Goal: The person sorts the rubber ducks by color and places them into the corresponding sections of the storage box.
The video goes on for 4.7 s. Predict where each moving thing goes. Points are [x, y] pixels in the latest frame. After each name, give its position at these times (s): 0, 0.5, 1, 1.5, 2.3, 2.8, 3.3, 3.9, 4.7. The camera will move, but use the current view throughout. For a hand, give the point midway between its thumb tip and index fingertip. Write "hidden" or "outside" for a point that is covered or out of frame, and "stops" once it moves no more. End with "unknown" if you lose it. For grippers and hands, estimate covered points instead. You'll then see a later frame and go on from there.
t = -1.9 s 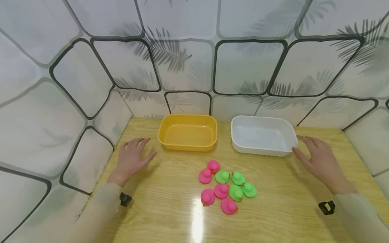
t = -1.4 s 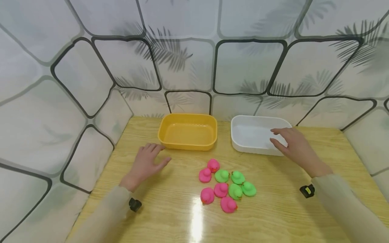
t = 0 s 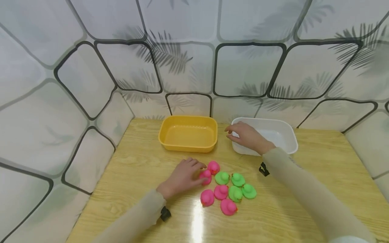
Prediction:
pink rubber duck: [206, 178] [207, 177] [205, 177] [198, 175] [187, 151] [183, 140] [179, 132] [178, 131] [180, 135]
left hand: [207, 174] [209, 175] [208, 174] [201, 173] [189, 149] [184, 138] [180, 130] stops
right hand: [226, 134] [219, 137] [218, 137] [216, 136] stops

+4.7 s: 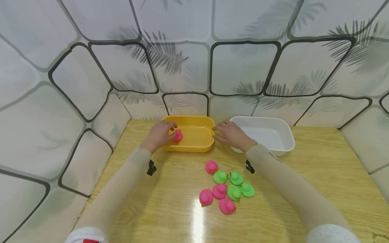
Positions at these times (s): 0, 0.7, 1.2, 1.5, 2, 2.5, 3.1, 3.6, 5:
pink rubber duck: [206, 197] [206, 197] [206, 197] [206, 197] [206, 197] [207, 197] [206, 196] [203, 192] [189, 151]
left hand: [177, 131] [183, 146] [195, 163] [200, 173] [206, 191] [207, 198] [206, 198] [203, 193] [188, 151]

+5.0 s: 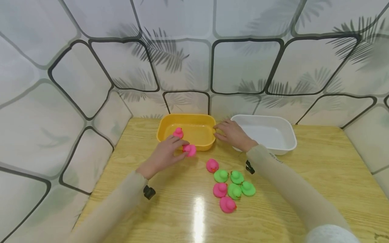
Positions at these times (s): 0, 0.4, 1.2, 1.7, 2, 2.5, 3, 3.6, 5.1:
pink rubber duck: [190, 150] [187, 141] [187, 131] [188, 130] [188, 129] [190, 136] [189, 141] stops
left hand: [188, 150] [185, 140] [185, 130] [187, 128] [187, 129] [189, 132] [187, 137] [203, 160] [232, 205]

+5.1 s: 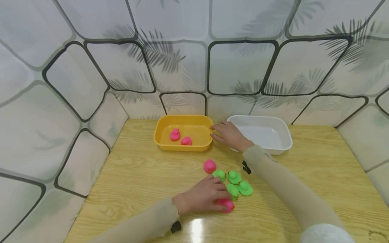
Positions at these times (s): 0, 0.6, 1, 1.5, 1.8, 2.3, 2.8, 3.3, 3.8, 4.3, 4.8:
pink rubber duck: [226, 205] [224, 207] [220, 206] [213, 197] [205, 182] [190, 154] [180, 134] [181, 131] [183, 129] stops
left hand: [230, 205] [228, 207] [223, 205] [216, 194] [207, 180] [191, 151] [182, 134] [183, 129] [185, 126] [188, 127] [186, 133]

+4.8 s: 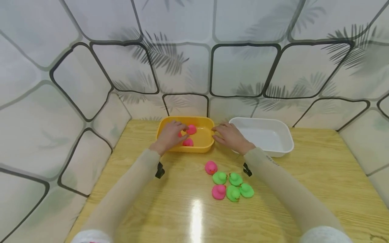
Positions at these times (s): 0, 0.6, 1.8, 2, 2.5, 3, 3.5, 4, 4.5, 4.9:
pink rubber duck: [219, 192] [219, 192] [219, 192] [219, 192] [220, 193] [218, 196] [212, 193] [206, 182] [201, 167] [198, 156]
left hand: [188, 134] [195, 147] [220, 185] [221, 188] [223, 193] [221, 194] [216, 191] [209, 180] [203, 165] [201, 154]

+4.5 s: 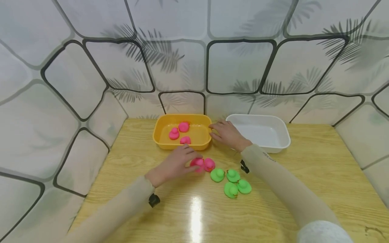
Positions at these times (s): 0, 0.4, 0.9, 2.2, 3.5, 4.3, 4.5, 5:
pink rubber duck: [198, 165] [195, 154] [192, 141] [191, 127] [196, 132] stops
left hand: [201, 163] [198, 152] [195, 139] [193, 126] [198, 145] [208, 164] [210, 164] [212, 167]

